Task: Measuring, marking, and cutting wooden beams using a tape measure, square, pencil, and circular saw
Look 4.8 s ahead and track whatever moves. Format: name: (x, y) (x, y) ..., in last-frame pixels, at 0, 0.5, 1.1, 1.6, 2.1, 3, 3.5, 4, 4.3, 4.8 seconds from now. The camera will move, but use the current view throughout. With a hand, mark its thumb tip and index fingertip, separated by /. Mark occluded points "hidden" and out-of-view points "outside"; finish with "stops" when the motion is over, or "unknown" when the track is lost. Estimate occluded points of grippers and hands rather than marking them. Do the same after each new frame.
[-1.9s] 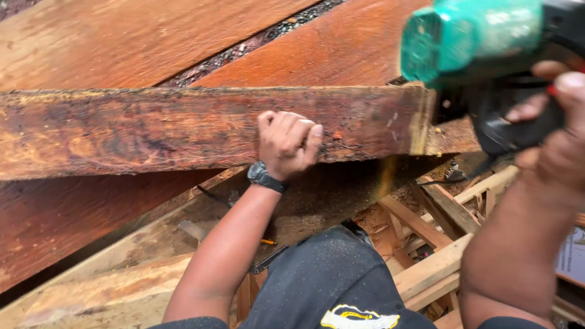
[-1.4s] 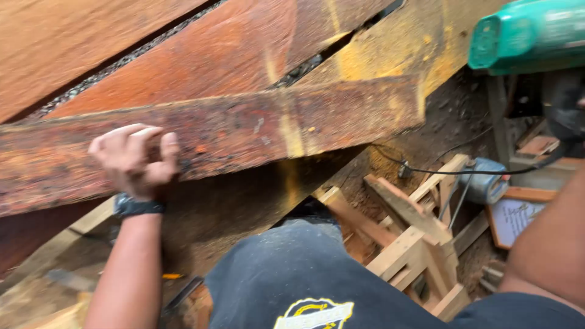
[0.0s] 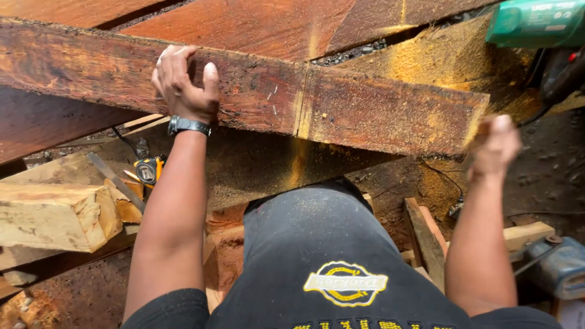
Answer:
green circular saw: (550, 35) (550, 35) (550, 35) (550, 35) (550, 44) (549, 52) (467, 123) (330, 242) (154, 180) (162, 133)
long wooden beam: (233, 90) (223, 110) (228, 102) (241, 72) (252, 114) (282, 93) (263, 89) (230, 88) (219, 79) (214, 82)
left hand: (208, 66)/(195, 51) (198, 66)/(179, 64) (171, 101)/(197, 67) (170, 85)/(188, 19) (196, 133)/(216, 80) (259, 46)/(238, 42) (255, 45)/(237, 44) (252, 67)/(233, 59) (250, 82)/(229, 55) (257, 122)/(249, 38)
right hand: (506, 117)/(492, 116) (446, 177)/(429, 168) (468, 158)/(446, 168) (501, 148)/(499, 116) (523, 172)/(488, 163) (551, 62)/(562, 67) unknown

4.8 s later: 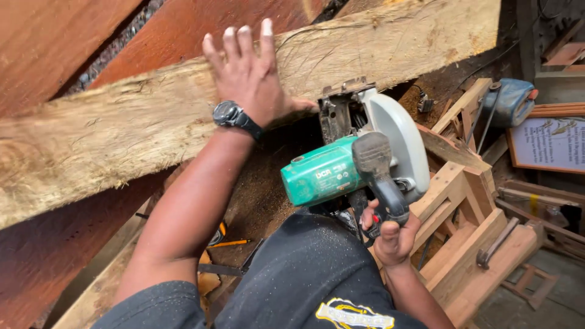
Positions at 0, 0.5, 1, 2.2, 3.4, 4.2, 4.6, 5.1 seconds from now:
green circular saw: (366, 157) (358, 151) (356, 147) (352, 126) (344, 96) (339, 71) (337, 61) (333, 46)
long wooden beam: (247, 91) (243, 97) (240, 99) (232, 104) (224, 110) stops
left hand: (317, 107)/(265, 20) (318, 102)/(265, 22) (315, 99)/(264, 24) (310, 79)/(263, 25) (148, 71)/(132, 81) (147, 72)/(130, 78) stops
right hand: (390, 226)/(372, 204) (374, 206)/(387, 201) (374, 203)/(374, 197) (372, 187)/(371, 179) (369, 161)/(369, 154) (367, 139)/(366, 132) (366, 128)/(366, 122) (365, 113)/(365, 107)

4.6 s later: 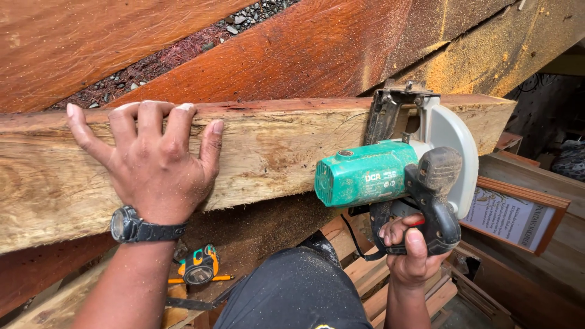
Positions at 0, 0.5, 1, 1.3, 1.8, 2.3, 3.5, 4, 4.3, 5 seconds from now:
green circular saw: (407, 169) (412, 158) (411, 149) (410, 144) (405, 140) (399, 127) (520, 206) outside outside outside
long wooden beam: (256, 154) (251, 154) (254, 156) (251, 157) (258, 162) (257, 167) (257, 189) (420, 201) stops
short wooden block: hidden hidden hidden hidden hidden hidden (451, 128) (451, 128) (451, 128) (422, 115)
left hand: (216, 121)/(189, 117) (217, 120)/(189, 118) (217, 119)/(190, 120) (220, 119)/(191, 120) (221, 120)/(192, 118) (222, 118)/(192, 119) (318, 142)/(308, 112) (371, 199)/(355, 184) (388, 180)/(359, 172) (410, 165)/(371, 152)
right hand: (412, 233)/(408, 222) (417, 223)/(413, 210) (421, 215)/(417, 192) (422, 211)/(417, 190) (421, 210)/(417, 191) (424, 207)/(414, 189) (577, 314)/(563, 280) outside (565, 43)/(560, 37) (472, 160)/(462, 148)

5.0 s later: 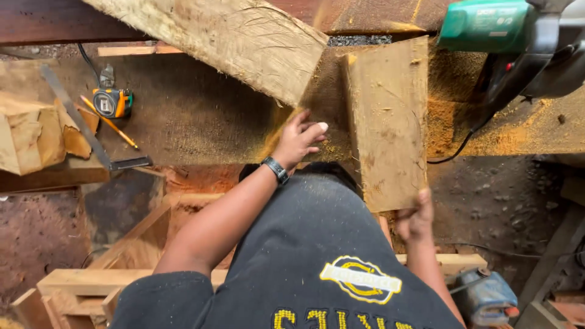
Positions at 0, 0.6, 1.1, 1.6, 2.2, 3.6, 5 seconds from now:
long wooden beam: (224, 37) (224, 37) (224, 37) (224, 37) (114, 3) (206, 43) (223, 62)
short wooden block: (388, 123) (410, 126) (218, 108) outside outside stops
orange and black tape measure: (112, 102) (112, 102) (112, 102) (112, 102) (112, 102) (223, 116) (71, 18)
left hand: (325, 129)/(307, 115) (402, 130)/(377, 116) (164, 147)/(156, 127) outside outside (230, 123)/(231, 92) (94, 20)/(86, 14)
right hand: (418, 189)/(419, 179) (450, 200)/(437, 180) (306, 174)/(307, 136) outside (104, 72)/outside (267, 100)/(266, 76) (457, 81)/(458, 73)

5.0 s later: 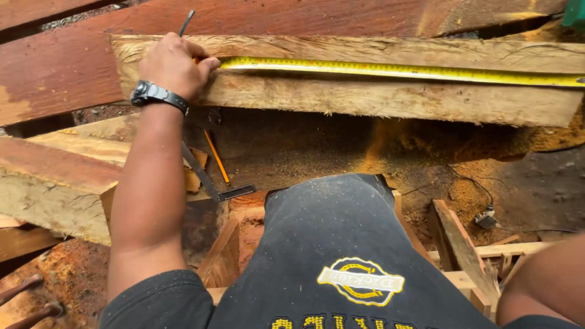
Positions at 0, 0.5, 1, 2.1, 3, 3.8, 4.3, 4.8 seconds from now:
orange and black tape measure: (197, 62) (195, 62) hidden (197, 65) (197, 71) (295, 153) (241, 153) (241, 153)
orange pencil: (217, 156) (217, 156) (227, 180) (434, 88) (431, 101) (535, 160) (463, 153) (486, 161)
metal try square: (200, 172) (200, 172) (200, 172) (200, 172) (200, 172) (200, 172) (189, 162) (250, 169)

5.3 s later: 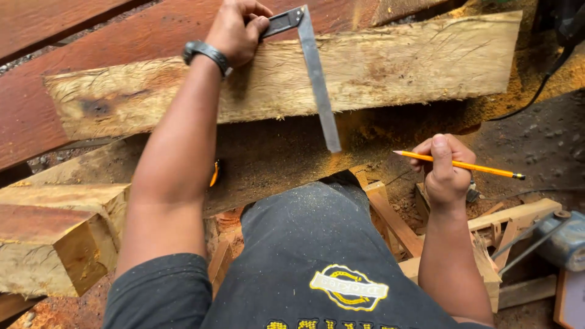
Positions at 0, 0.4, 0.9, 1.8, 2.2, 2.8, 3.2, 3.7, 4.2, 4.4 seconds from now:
long wooden beam: (288, 75) (288, 75) (288, 75) (288, 75) (288, 75) (288, 75) (293, 81) (303, 78) (310, 80) (316, 91)
orange pencil: (459, 164) (489, 158) (427, 115) (338, 70) (364, 69) (472, 129) (503, 110) (487, 108) (510, 104) (519, 102)
metal try square: (314, 73) (256, 34) (312, 70) (314, 70) (314, 70) (293, 68) outside (10, 126) (10, 49) outside
left hand: (265, 20)/(271, 20) (223, 86)/(236, 49) (286, 128)/(316, 113) (290, 128)/(320, 111) (294, 126)/(320, 111) (255, 123)/(262, 119) (38, 117)/(27, 139) (33, 107)/(59, 114) (44, 66)/(43, 92) (26, 52)/(14, 38)
right hand: (437, 137)/(419, 155) (469, 130)/(449, 144) (396, 98)/(390, 95) (333, 69)/(326, 73) (356, 69)/(347, 63) (466, 110)/(455, 120) (523, 86)/(512, 90) (530, 95)/(518, 85) (563, 37)/(548, 31) (555, 56)/(539, 52)

